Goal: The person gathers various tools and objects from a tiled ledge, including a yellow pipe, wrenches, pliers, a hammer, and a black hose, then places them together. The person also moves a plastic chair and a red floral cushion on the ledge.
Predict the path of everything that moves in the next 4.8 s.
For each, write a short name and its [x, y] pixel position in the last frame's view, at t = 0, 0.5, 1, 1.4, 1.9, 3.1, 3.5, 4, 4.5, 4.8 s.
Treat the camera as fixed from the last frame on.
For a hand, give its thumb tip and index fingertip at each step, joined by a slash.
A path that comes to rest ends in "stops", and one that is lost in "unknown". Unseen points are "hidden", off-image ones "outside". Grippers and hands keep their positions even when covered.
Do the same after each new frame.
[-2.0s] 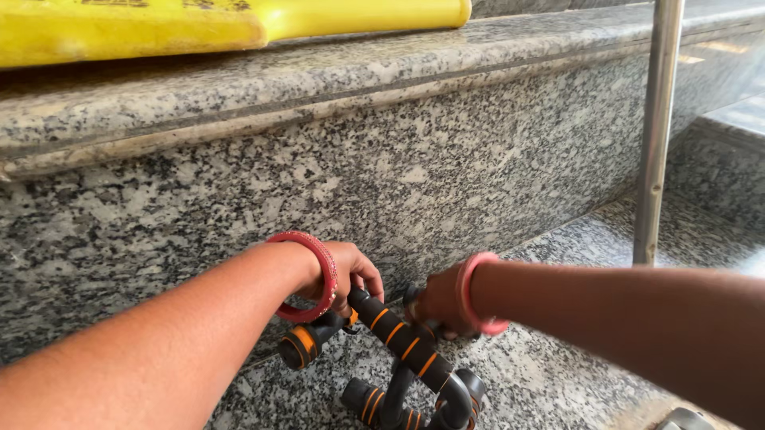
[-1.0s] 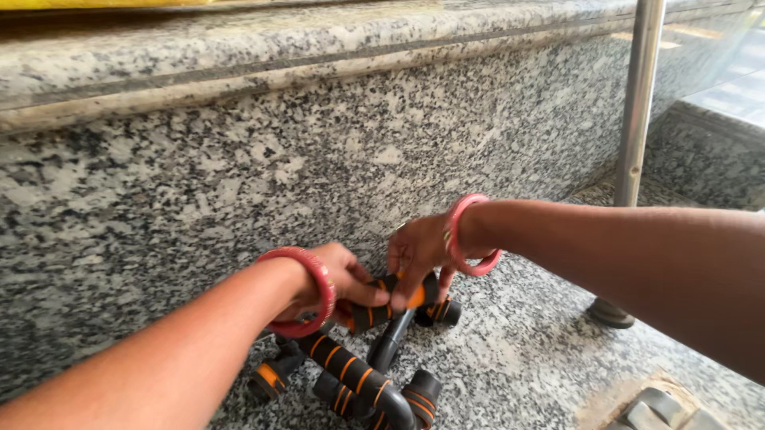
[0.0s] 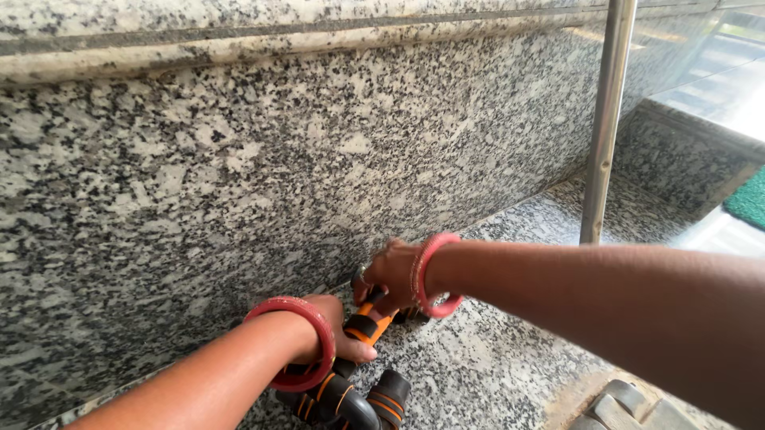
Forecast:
black and orange push-up bar: [325, 389] [310, 368] [230, 286] hidden hidden hidden hidden hidden hidden hidden
black and orange push-up bar: [368, 320] [358, 324] [369, 235] [442, 1] hidden hidden hidden hidden hidden hidden
left hand: [369, 360]/[333, 337] [336, 374]/[291, 353] [266, 296]/[226, 292] unknown
right hand: [380, 327]/[357, 305] [379, 338]/[352, 323] [377, 263]/[359, 236] [442, 24]/[429, 6] unknown

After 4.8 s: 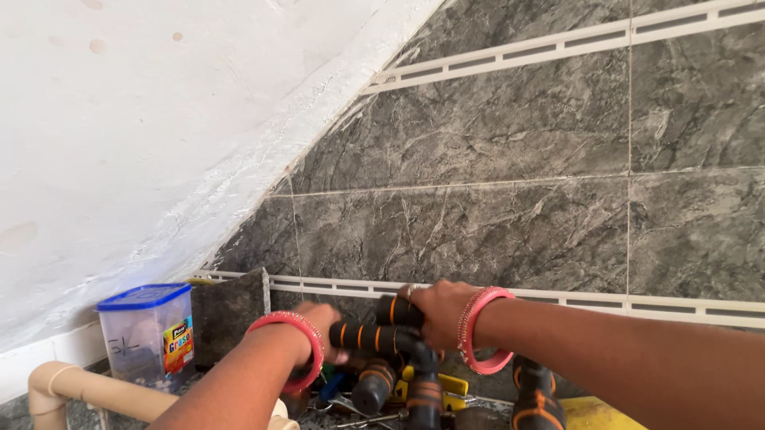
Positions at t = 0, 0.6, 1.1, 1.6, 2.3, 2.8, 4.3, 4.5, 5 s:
black and orange push-up bar: [362, 338] [391, 349] [395, 352] [405, 358] [382, 356] [382, 356] hidden hidden hidden
black and orange push-up bar: [440, 319] [437, 318] [443, 322] [445, 330] [449, 337] [449, 337] hidden hidden hidden
left hand: [340, 368]/[338, 337] [361, 379]/[366, 327] [404, 380]/[410, 304] [410, 383]/[406, 296] [421, 345]/[397, 261] [597, 305]/[572, 284] unknown
right hand: [429, 338]/[407, 295] [407, 328]/[396, 305] [418, 342]/[430, 331] [410, 342]/[417, 311] [416, 366]/[413, 283] [600, 318]/[578, 295] unknown

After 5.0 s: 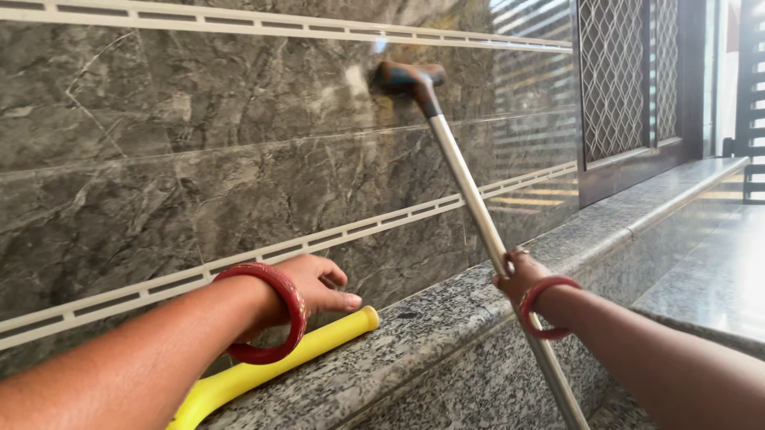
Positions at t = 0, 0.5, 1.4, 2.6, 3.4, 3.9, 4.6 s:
metal walking cane: [507, 272] [448, 244] [318, 308] [338, 310] [340, 376] [329, 388] [319, 374]
left hand: [357, 304]/[344, 282] [326, 215]/[366, 140] [209, 354]/[246, 332] [227, 387]/[238, 336] outside/[263, 426] outside outside
right hand: [493, 280]/[505, 256] [444, 265]/[435, 226] [348, 306]/[322, 297] [378, 319]/[353, 281] [388, 363]/[367, 352] [382, 369]/[366, 357] [374, 364]/[356, 334]

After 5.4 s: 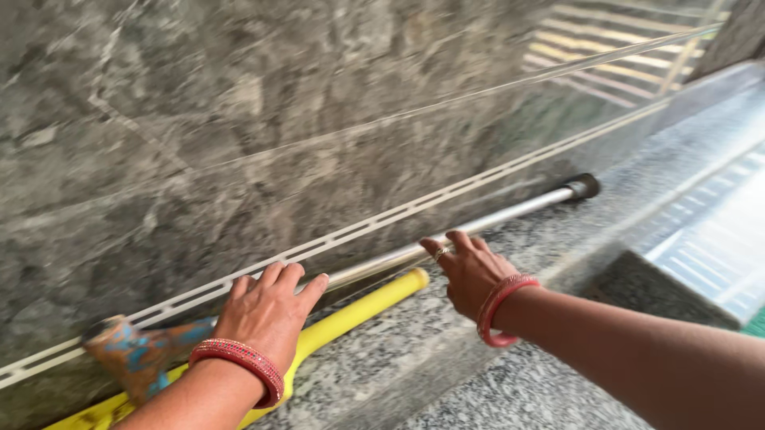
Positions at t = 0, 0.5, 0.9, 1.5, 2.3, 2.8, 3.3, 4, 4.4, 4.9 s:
metal walking cane: [388, 259] outside stops
left hand: [292, 311]/[322, 274] [368, 321]/[391, 309] [443, 338]/[469, 323] [677, 420]/[700, 389] outside outside outside outside outside outside
right hand: [461, 284]/[427, 238] [557, 339]/[514, 284] [668, 372]/[628, 311] outside outside outside outside outside outside outside

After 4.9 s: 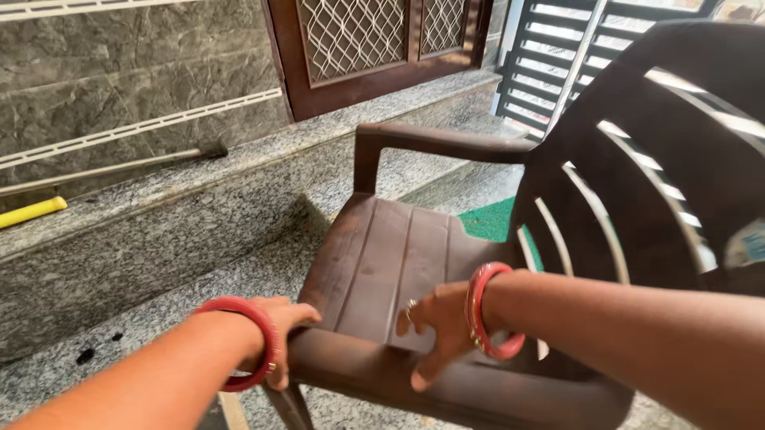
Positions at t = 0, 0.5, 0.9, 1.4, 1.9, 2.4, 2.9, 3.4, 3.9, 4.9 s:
brown plastic armchair: [454, 269] [447, 265] [441, 263] [422, 268] [358, 254] [378, 272] [362, 290] [272, 300] [80, 343] outside
left hand: [269, 390]/[316, 318] [245, 356]/[289, 318] [259, 368]/[299, 320] [254, 429]/[293, 363] [214, 398]/[263, 330] [214, 341]/[242, 314] [133, 355]/[185, 319] outside/[44, 380] outside outside
right hand: [427, 392]/[408, 328] [453, 429]/[398, 341] [468, 423]/[406, 342] outside/[399, 367] [433, 406]/[369, 338] [423, 410]/[370, 315] outside/[329, 321] outside/[219, 379] outside [107, 395]/outside

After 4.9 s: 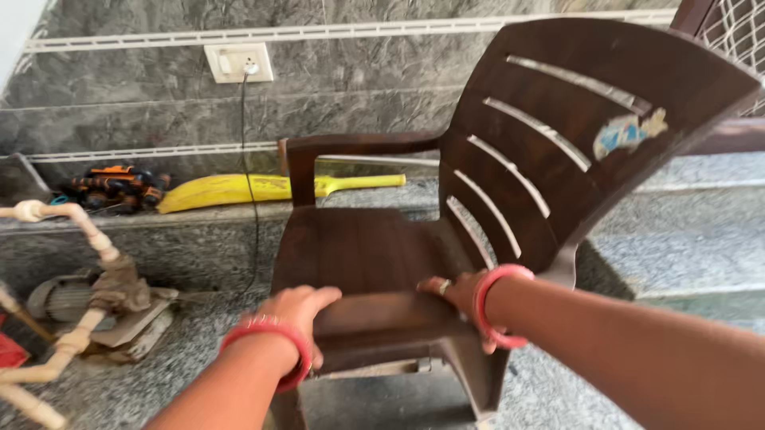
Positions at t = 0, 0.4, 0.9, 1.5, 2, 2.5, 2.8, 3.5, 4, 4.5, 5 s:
brown plastic armchair: [412, 257] [370, 263] [307, 259] [307, 259] [307, 259] hidden hidden hidden hidden hidden hidden
case with red floral cloth cover: [7, 352] [7, 352] [7, 352] [7, 352] [7, 352] [7, 352] outside outside outside outside outside
left hand: [307, 366]/[331, 294] [270, 390]/[299, 319] outside/[17, 363] outside outside outside outside outside outside outside outside
right hand: [494, 344]/[419, 283] [402, 383]/[359, 299] [155, 392]/[142, 339] [74, 424]/[49, 388] outside outside outside outside outside outside outside

